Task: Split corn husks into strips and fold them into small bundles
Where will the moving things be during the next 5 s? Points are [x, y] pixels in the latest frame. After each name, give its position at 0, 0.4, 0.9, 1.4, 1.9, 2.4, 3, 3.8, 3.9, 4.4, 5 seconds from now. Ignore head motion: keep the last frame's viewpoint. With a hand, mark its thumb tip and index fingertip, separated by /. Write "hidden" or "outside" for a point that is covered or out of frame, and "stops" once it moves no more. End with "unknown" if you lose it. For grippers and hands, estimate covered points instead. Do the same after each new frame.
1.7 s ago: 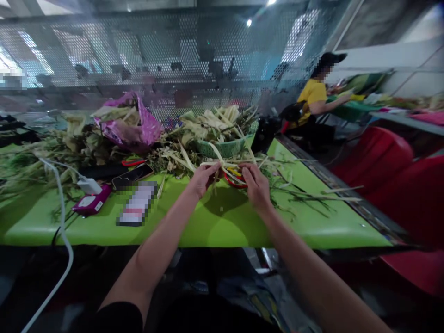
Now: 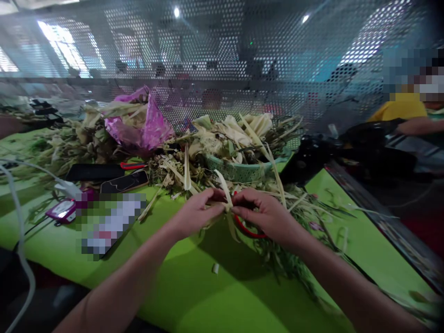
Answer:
knotted corn husk strips: [228, 205] [223, 197] [225, 200] [226, 198] [227, 198] [231, 204] [231, 202] [228, 202] [229, 204] [231, 206] [236, 207]
left hand: [225, 204]/[229, 200] [225, 199]/[224, 205] [224, 208]/[225, 213] [223, 206]/[225, 199] [227, 199]/[227, 198] [232, 206]/[240, 204] [233, 204]/[235, 202] [230, 204]/[231, 205] [232, 206]/[232, 209] [237, 210]/[246, 203] [242, 219]/[243, 225]
right hand: [233, 207]/[232, 208] [234, 201]/[238, 202] [232, 206]/[228, 208] [234, 202]/[232, 204] [234, 200]/[226, 198] [235, 197]/[235, 197] [239, 196]/[238, 195] [234, 204]/[232, 203] [235, 201]/[234, 200] [235, 199]/[237, 200] [233, 203]/[238, 205]

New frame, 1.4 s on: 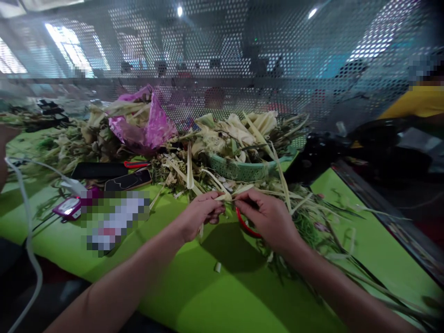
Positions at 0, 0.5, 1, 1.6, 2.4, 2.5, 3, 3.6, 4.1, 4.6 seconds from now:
knotted corn husk strips: [228, 197] [229, 197] [233, 204] [234, 201] [230, 201] [232, 203] [234, 205] [238, 207] [229, 198] [227, 202]
left hand: [225, 206]/[227, 198] [230, 198]/[230, 197] [235, 205]/[243, 204] [235, 203]/[238, 201] [232, 203]/[233, 204] [235, 205]/[234, 208] [240, 209]/[249, 203] [245, 219]/[245, 225] [233, 199]/[234, 202] [229, 200]/[228, 202]
right hand: [237, 201]/[234, 204] [236, 200]/[228, 197] [238, 196]/[238, 196] [242, 196]/[241, 195] [236, 203]/[234, 202] [238, 200]/[237, 199] [238, 199]/[239, 200] [236, 202]/[241, 205] [241, 195]/[238, 194] [233, 200]/[239, 210]

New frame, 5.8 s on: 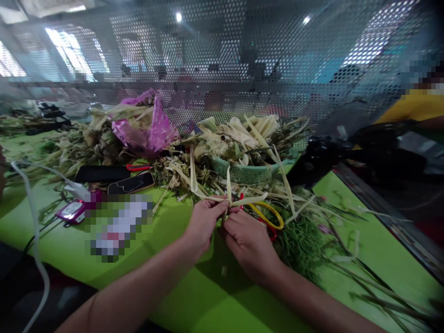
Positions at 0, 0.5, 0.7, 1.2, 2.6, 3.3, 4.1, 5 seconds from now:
left hand: [237, 201]/[232, 201] [232, 199]/[233, 201] [236, 202]/[235, 205] [233, 199]/[231, 203] [230, 198]/[230, 201] [239, 205]/[240, 206] [236, 214]/[238, 215] [235, 206]/[238, 211]
right hand: [223, 225]/[226, 239] [244, 206]/[239, 201] [243, 204]/[241, 206] [250, 202]/[242, 198] [231, 223]/[218, 219] [246, 202]/[246, 204] [243, 210]/[234, 206] [245, 203]/[243, 202]

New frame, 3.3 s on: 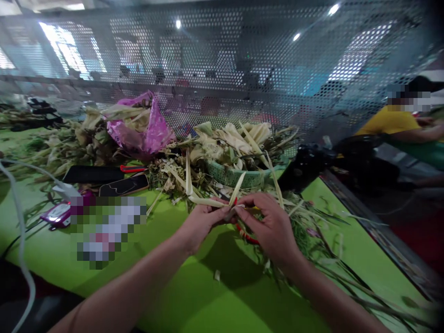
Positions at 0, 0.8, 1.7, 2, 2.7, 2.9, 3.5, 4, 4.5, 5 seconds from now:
knotted corn husk strips: [229, 207] [227, 210] [228, 209] [222, 214] [225, 213] [230, 212] [229, 212] [229, 216] [226, 220] [228, 215]
left hand: [233, 208]/[234, 209] [230, 217]/[231, 218] [229, 209]/[232, 215] [233, 219]/[233, 220] [230, 226]/[229, 230] [233, 222]/[233, 230] [226, 215]/[231, 227] [228, 215]/[232, 222] [223, 214]/[224, 220] [229, 218]/[229, 217]
right hand: [240, 206]/[239, 207] [236, 214]/[228, 209] [238, 206]/[237, 206] [234, 221]/[224, 216] [235, 217]/[227, 217] [234, 217]/[232, 217] [243, 204]/[242, 205] [234, 218]/[234, 220] [232, 219]/[230, 221] [237, 214]/[235, 213]

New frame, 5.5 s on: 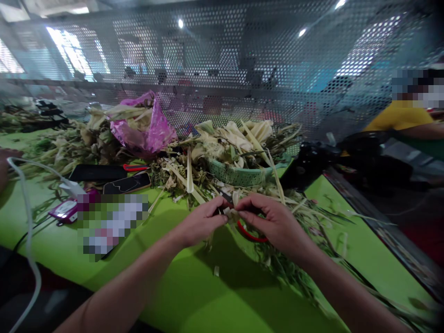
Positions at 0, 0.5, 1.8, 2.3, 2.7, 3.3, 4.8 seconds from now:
left hand: [229, 216]/[230, 216] [230, 219]/[232, 217] [234, 220]/[237, 220] [231, 210]/[231, 214] [233, 219]/[232, 225] [235, 212]/[228, 214] [238, 220]/[239, 227]
right hand: [240, 210]/[237, 212] [244, 210]/[238, 212] [241, 222]/[220, 213] [248, 200]/[244, 197] [236, 210]/[236, 211] [243, 203]/[240, 195] [246, 199]/[246, 208]

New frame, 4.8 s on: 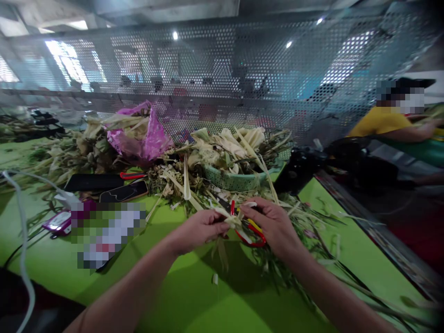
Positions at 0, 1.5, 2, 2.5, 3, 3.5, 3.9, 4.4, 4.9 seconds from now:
knotted corn husk strips: [233, 221] [222, 204] [221, 207] [224, 213] [229, 212] [222, 205] [220, 203] [223, 204] [224, 206]
left hand: [234, 226]/[235, 232] [224, 208]/[227, 205] [228, 208]/[232, 211] [231, 217]/[228, 207] [235, 220]/[236, 213] [225, 209]/[222, 204] [218, 203]/[220, 202] [219, 201]/[227, 200] [227, 208]/[229, 196]
right hand: [241, 205]/[241, 214] [224, 217]/[225, 220] [227, 223]/[232, 232] [233, 212]/[234, 215] [235, 207]/[233, 214] [229, 216]/[232, 211] [228, 213]/[224, 211] [229, 216]/[232, 220] [233, 213]/[234, 212]

